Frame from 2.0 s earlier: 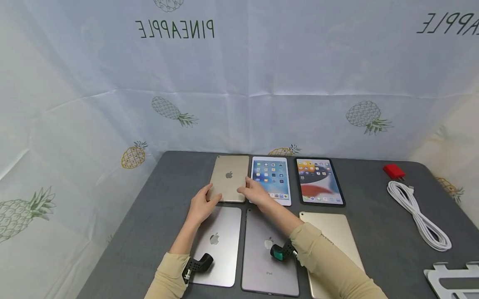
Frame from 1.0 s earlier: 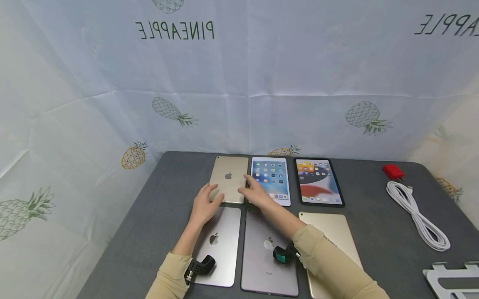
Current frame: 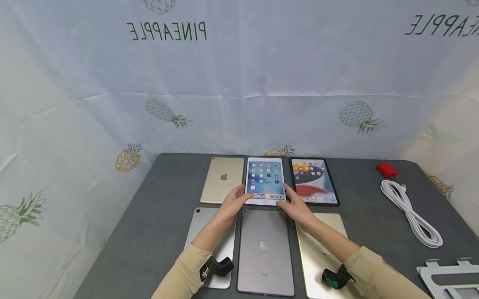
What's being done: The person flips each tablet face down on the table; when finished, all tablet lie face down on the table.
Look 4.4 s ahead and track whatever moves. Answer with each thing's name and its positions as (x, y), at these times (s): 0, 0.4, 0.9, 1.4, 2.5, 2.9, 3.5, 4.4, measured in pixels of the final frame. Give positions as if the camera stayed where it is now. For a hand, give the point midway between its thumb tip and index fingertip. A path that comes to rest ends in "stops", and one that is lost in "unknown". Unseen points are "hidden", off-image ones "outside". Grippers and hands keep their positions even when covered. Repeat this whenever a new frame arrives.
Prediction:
small gold tablet with white bezel: (265, 181) (265, 181) (265, 179) (264, 176) (259, 169) (263, 168) (265, 168) (269, 175)
left hand: (247, 191) (246, 191) (246, 190) (251, 189) (259, 178) (265, 176) (264, 184) (266, 193)
right hand: (282, 194) (282, 196) (282, 196) (273, 191) (259, 159) (262, 159) (265, 160) (281, 165)

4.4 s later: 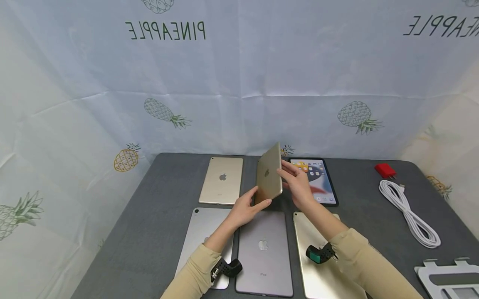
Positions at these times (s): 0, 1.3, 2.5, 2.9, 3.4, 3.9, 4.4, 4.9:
left hand: (265, 193) (254, 194) (254, 193) (255, 195) (280, 195) (300, 202) stops
right hand: (280, 165) (281, 184) (278, 186) (281, 184) (307, 180) (332, 196) (334, 197) (336, 196)

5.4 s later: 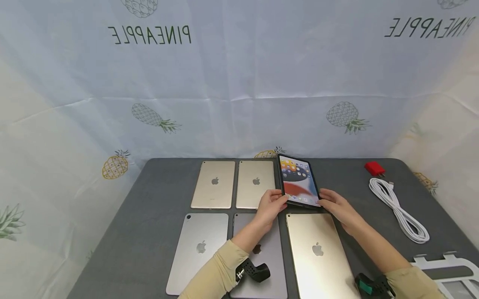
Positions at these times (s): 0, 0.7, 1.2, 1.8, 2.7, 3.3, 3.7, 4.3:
dark gray tablet with black bezel: (299, 181) (297, 179) (293, 178) (290, 173) (302, 176) (306, 184) (304, 185) (301, 186)
left hand: (287, 196) (287, 192) (291, 188) (295, 183) (299, 200) (298, 202) stops
right hand: (321, 197) (286, 171) (284, 166) (290, 160) (315, 163) (327, 178) (323, 183) (321, 184)

